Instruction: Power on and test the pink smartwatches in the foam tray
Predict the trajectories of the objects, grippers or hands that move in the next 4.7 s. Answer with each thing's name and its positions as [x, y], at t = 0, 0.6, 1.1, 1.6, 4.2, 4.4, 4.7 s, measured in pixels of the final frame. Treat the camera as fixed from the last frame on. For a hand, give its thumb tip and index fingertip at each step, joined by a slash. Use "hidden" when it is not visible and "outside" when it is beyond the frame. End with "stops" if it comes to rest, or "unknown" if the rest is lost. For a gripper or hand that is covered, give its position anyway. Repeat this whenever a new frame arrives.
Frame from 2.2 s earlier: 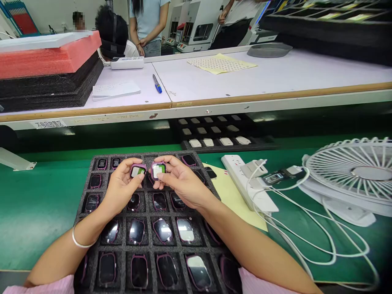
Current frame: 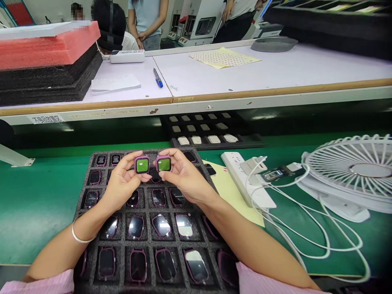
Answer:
pink smartwatch: [142, 165] [141, 166] [140, 167] [139, 166] [157, 184] stops
left hand: [147, 173]/[142, 154] [141, 176]/[142, 155] [142, 176]/[141, 156] [134, 162]/[137, 154] [161, 200]/[162, 174] stops
right hand: [158, 173]/[160, 156] [165, 175]/[161, 155] [161, 173]/[159, 157] [160, 169]/[158, 155] unknown

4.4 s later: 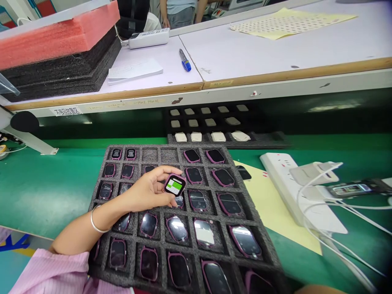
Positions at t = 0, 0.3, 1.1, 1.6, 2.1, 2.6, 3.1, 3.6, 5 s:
pink smartwatch: [175, 185] [173, 185] [150, 155] [150, 155] [148, 153] stops
pink smartwatch: hidden hidden [178, 164] [168, 155] hidden hidden hidden [168, 154] [168, 154]
pink smartwatch: [192, 155] [192, 155] [192, 155] [192, 155] [192, 155] [185, 144] [150, 163] [150, 169] [151, 170]
pink smartwatch: [215, 155] [215, 155] [215, 155] [215, 155] [212, 155] [206, 143] [160, 171] [164, 173] [167, 175]
left hand: [178, 202]/[181, 175] [178, 200]/[179, 175] [155, 164]/[152, 147] [154, 161]/[151, 147] [181, 157]/[179, 154] [189, 150]/[186, 146] [157, 168]/[157, 161] [156, 173]/[155, 162] [159, 175]/[158, 163]

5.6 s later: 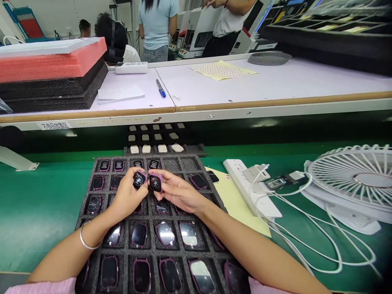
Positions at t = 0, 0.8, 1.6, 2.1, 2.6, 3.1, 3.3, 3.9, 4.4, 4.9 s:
pink smartwatch: [138, 180] [138, 179] [145, 174] [145, 178] stops
pink smartwatch: [156, 183] [157, 182] [160, 173] [160, 178] stops
left hand: [146, 182]/[144, 173] [145, 183]/[143, 171] [146, 173]/[143, 162] [149, 178]/[144, 169] [149, 179]/[145, 170] [150, 183]/[146, 170] [149, 177]/[147, 172] stops
right hand: [161, 185]/[150, 172] [163, 184]/[152, 170] [163, 174]/[157, 164] [160, 178]/[156, 168] [158, 179]/[155, 169] [158, 184]/[156, 169] [159, 175]/[156, 172] [159, 179]/[156, 172] [160, 179]/[156, 172] [159, 184]/[157, 172]

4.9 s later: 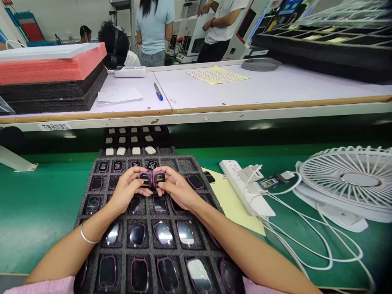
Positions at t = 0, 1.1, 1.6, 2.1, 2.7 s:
pink smartwatch: [145, 180] hidden [130, 221] [112, 190] [132, 174]
pink smartwatch: [159, 179] [157, 173] [192, 180] [324, 208] [164, 170]
right hand: [156, 184]/[154, 173] [155, 183]/[152, 163] unknown

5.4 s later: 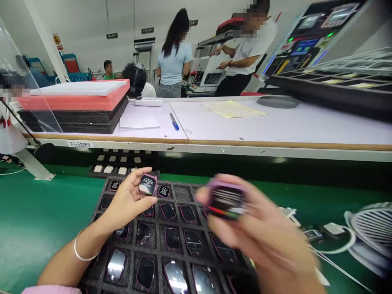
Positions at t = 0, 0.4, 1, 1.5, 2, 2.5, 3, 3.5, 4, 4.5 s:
pink smartwatch: [147, 185] [155, 186] [158, 188] [158, 187] [160, 159] [166, 125] [182, 65] [213, 31] [158, 188] [158, 203]
pink smartwatch: hidden [176, 192] [184, 190] [182, 189] [190, 164] [217, 124] hidden hidden [190, 202] [180, 210]
left hand: [159, 197]/[152, 169] [162, 193]/[156, 174] [159, 189]/[157, 176] [157, 190]/[158, 175] [160, 165]/[157, 142] [173, 135]/[165, 101] [191, 94]/[178, 36] [226, 70]/[200, 4] [168, 195]/[161, 169] [164, 205]/[159, 188]

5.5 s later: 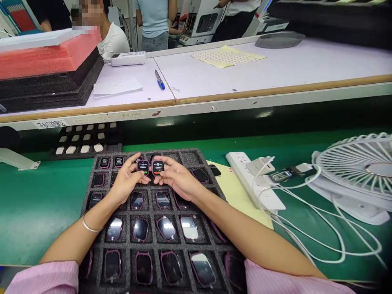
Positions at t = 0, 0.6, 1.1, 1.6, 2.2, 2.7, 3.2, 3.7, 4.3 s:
pink smartwatch: [143, 167] [144, 170] [156, 159] [174, 158] [152, 164] stops
pink smartwatch: [158, 167] [160, 168] [173, 151] [191, 157] [171, 163] stops
pink smartwatch: [99, 180] [99, 180] [99, 180] [99, 180] [99, 184] [105, 174] [112, 152] [142, 165] [137, 167]
pink smartwatch: [131, 203] [131, 203] [131, 203] [131, 203] [131, 203] [95, 196] [111, 194] [161, 170] [143, 174]
left hand: [147, 171]/[141, 156] [146, 171]/[144, 161] [160, 167]/[156, 151] [178, 165]/[175, 151] [101, 182]/[95, 176] [108, 178]/[106, 176] [124, 154]/[117, 145] [146, 169]/[145, 161] [142, 171]/[141, 161]
right hand: [159, 175]/[154, 160] [158, 170]/[156, 161] [171, 161]/[170, 142] [192, 162]/[184, 151] [130, 183]/[127, 177] [124, 180]/[117, 181] [125, 182]/[121, 179] [151, 167]/[155, 169] [152, 172]/[146, 161]

